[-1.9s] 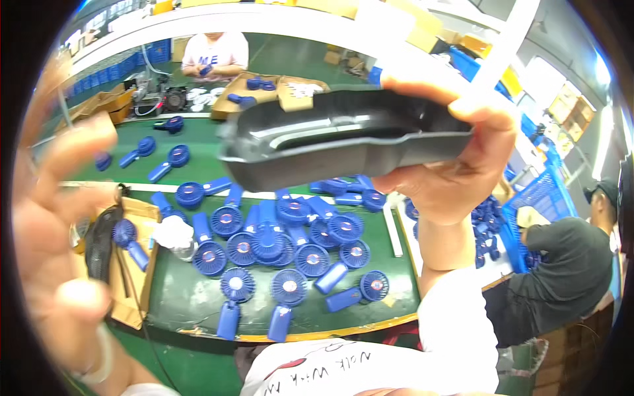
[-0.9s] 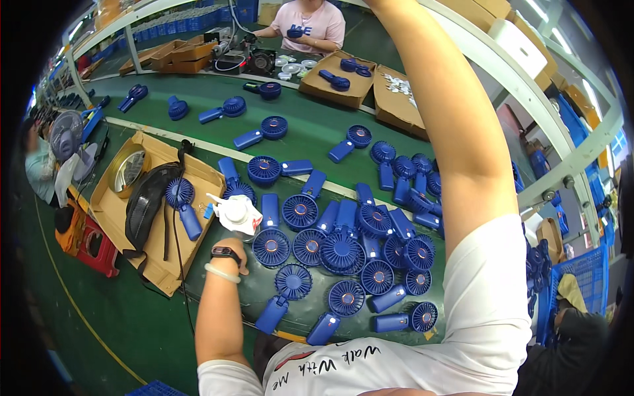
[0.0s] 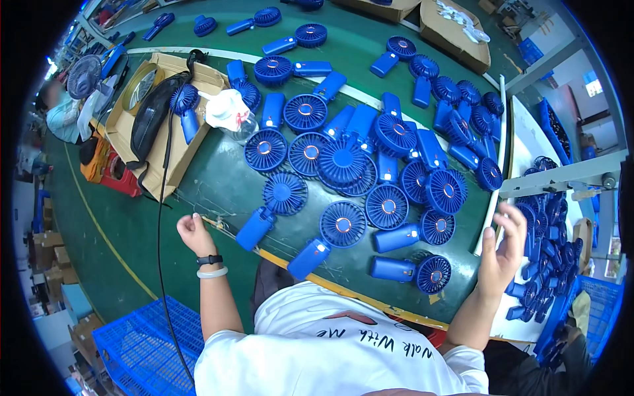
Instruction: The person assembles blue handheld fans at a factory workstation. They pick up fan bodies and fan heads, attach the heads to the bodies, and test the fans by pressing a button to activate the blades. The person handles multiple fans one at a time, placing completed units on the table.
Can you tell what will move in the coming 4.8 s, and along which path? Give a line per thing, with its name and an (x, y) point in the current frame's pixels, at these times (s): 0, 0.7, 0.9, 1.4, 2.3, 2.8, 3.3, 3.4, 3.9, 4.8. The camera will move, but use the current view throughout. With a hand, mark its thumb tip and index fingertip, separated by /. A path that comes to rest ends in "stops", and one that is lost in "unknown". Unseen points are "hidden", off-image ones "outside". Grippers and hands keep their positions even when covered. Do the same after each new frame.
blue handheld fan: (462, 132) (462, 132) (462, 132) (457, 136) (489, 160) (450, 144) (320, 119) (317, 117) (305, 112) (303, 109)
blue handheld fan: (301, 39) (301, 39) (301, 39) (301, 39) (301, 39) (301, 39) (301, 39) (301, 39) (386, 73) (395, 107)
left hand: (197, 217)/(193, 220) (298, 251)/(296, 245) (296, 255)/(296, 247) (331, 210)/(347, 197) (430, 165)/(450, 144) (406, 211)/(406, 152) (307, 143)/(334, 127) (303, 138)/(332, 124) (278, 131)/(318, 119) (324, 166)/(334, 134)
right hand: (486, 229)/(493, 217) (439, 254)/(439, 246) (444, 216)/(444, 203) (472, 162)/(465, 137) (476, 181)/(481, 159) (434, 171)/(441, 145) (417, 86)/(418, 82) (417, 77)/(420, 73) (351, 68)/(364, 68) (379, 128)/(387, 104)

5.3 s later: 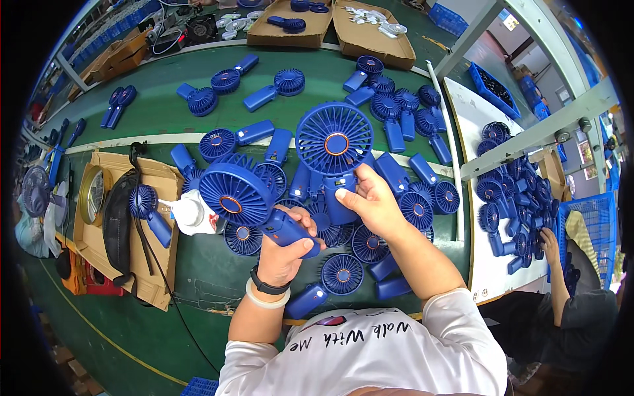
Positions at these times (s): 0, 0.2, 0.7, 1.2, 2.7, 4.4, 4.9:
blue handheld fan: (253, 206) (248, 206) (233, 203) (239, 201) (253, 213) hidden hidden
blue handheld fan: (337, 156) (336, 154) (261, 180) (269, 175) (290, 188) hidden hidden
blue handheld fan: (272, 168) (272, 168) (272, 168) hidden (347, 174) hidden hidden
blue handheld fan: (229, 141) (229, 141) (229, 141) (229, 141) (229, 141) (301, 74) (344, 160)
left hand: (313, 246)/(297, 217) (310, 245)/(294, 213) (268, 257)/(281, 187) (271, 259)/(285, 191) (312, 254)/(297, 194) (310, 144)/(305, 125) (349, 214)/(353, 190)
right hand: (336, 192)/(337, 175) (335, 191)/(336, 176) (317, 137)/(299, 124) (288, 151)/(277, 148) (346, 205)/(347, 182) (533, 180)/(531, 184) (492, 201)/(499, 192)

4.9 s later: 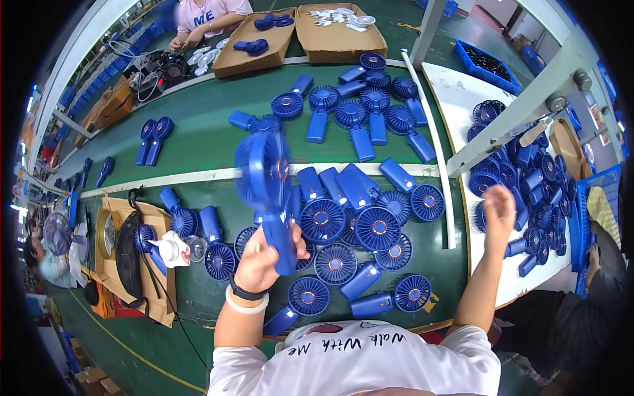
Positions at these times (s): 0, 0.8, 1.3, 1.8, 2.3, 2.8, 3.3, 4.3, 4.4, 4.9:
blue handheld fan: (269, 193) (223, 202) (225, 191) (231, 188) (223, 193) (223, 192) (222, 181) (229, 197) (231, 196) (198, 196)
blue handheld fan: (258, 124) (258, 124) (292, 128) (303, 124) (270, 121) (279, 138) (312, 168) (321, 166) (310, 165) (238, 164)
left hand: (274, 247)/(290, 218) (211, 241)/(234, 209) (236, 216)/(234, 192) (237, 215)/(233, 190) (236, 215)/(232, 192) (237, 217)/(233, 193) (247, 220)/(239, 196) (258, 251)/(257, 188) (254, 253)/(259, 189) (227, 241)/(223, 183)
right hand: (486, 199)/(493, 187) (306, 139)/(304, 123) (293, 148)/(282, 124) (269, 158)/(270, 141) (255, 154)/(262, 138) (278, 173)/(268, 154) (291, 209)/(293, 184) (290, 210)/(295, 179) (280, 214)/(284, 184) (264, 182)/(251, 158)

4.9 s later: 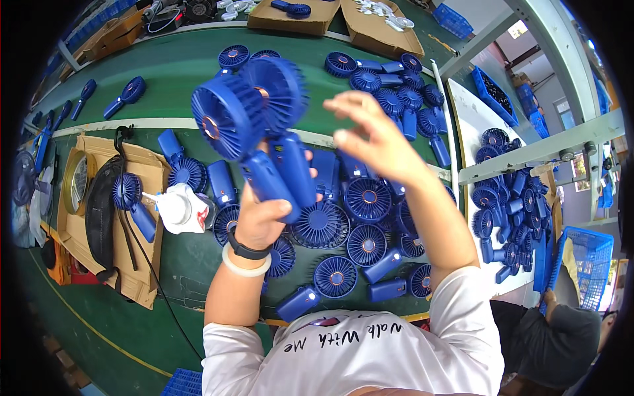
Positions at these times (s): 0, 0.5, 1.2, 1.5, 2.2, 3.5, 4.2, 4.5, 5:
blue handheld fan: (243, 144) (236, 146) (250, 156) (261, 159) (265, 166) (470, 195) (466, 255) (468, 248) (478, 217)
blue handheld fan: (280, 121) (281, 132) (299, 145) (309, 148) (310, 148) (481, 215) (479, 247) (478, 237) (485, 207)
blue handheld fan: (321, 210) (312, 199) (376, 152) (381, 152) (378, 155) (507, 236) (496, 242) (496, 233) (500, 204)
left hand: (291, 207)/(279, 136) (258, 225)/(281, 144) (275, 241)/(298, 152) (292, 240)/(310, 172) (306, 239)/(322, 164) (408, 280)/(417, 219) (454, 262)/(477, 237) (461, 252)/(489, 214) (469, 234)/(487, 225)
right hand: (334, 147)/(322, 118) (332, 180)/(314, 173) (374, 192)/(367, 164) (373, 188)/(371, 159) (367, 189)/(367, 161) (507, 254)/(479, 204) (467, 274)/(496, 256) (470, 263)/(498, 245) (482, 231)/(506, 215)

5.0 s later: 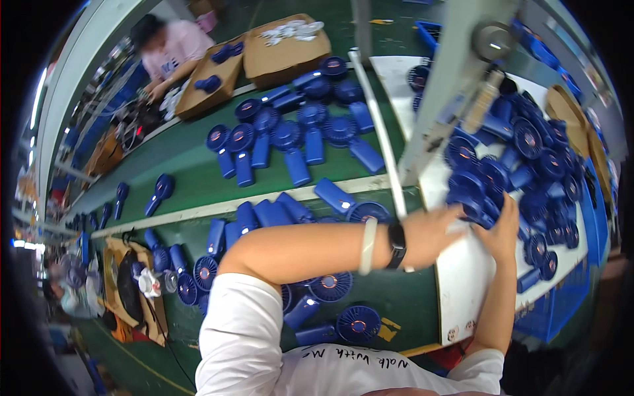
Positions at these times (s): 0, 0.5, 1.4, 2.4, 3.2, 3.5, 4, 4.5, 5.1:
blue handheld fan: (242, 148) (249, 144) (238, 160) (214, 215) (212, 212) (211, 213) (206, 209) (203, 212) (193, 213)
blue handheld fan: (221, 147) (221, 147) (221, 147) (266, 128) (255, 147) (256, 159) (260, 167) (258, 169) (266, 169)
left hand: (430, 250)/(456, 228) (261, 169)/(237, 161) (190, 213)/(208, 202) (189, 243)/(193, 220) (187, 243)/(186, 220) (189, 242)/(188, 221) (203, 250)/(195, 228) (181, 243)/(186, 226) (186, 252)/(184, 228)
right hand: (478, 226)/(506, 192) (493, 248)/(514, 218) (330, 217)/(324, 192) (238, 175)/(247, 162) (204, 219)/(201, 181) (199, 214)/(204, 190) (197, 221)/(207, 197) (202, 219)/(211, 197) (210, 222)/(215, 198)

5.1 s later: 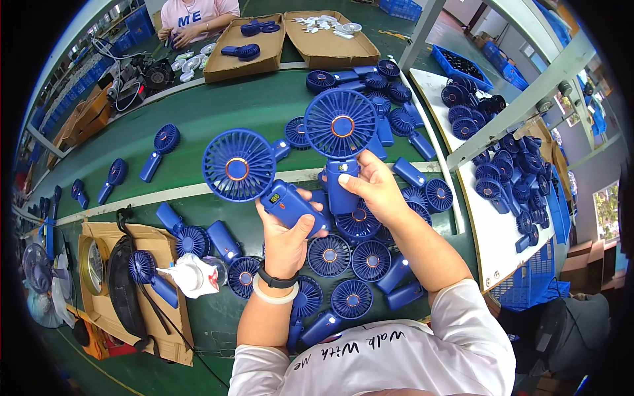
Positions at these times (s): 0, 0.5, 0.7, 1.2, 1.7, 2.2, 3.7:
blue handheld fan: (257, 179) (249, 187) (237, 193) (241, 199) (239, 196) (287, 213) (332, 215)
blue handheld fan: (342, 144) (278, 160) (256, 156) (267, 156) (276, 163) (346, 198) (404, 195)
blue handheld fan: (293, 138) (293, 138) (293, 138) (289, 115) (392, 175) (429, 215) (438, 169)
left hand: (309, 214)/(285, 188) (288, 222)/(283, 199) (271, 230)/(268, 181) (284, 247)/(277, 182) (267, 259)/(291, 176) (303, 278)/(333, 205) (380, 271)/(374, 224)
right hand: (340, 178)/(336, 155) (323, 160)/(313, 132) (302, 123)/(299, 111) (296, 142)/(300, 127) (380, 214)/(336, 178) (377, 219)/(370, 192) (411, 229)/(384, 189)

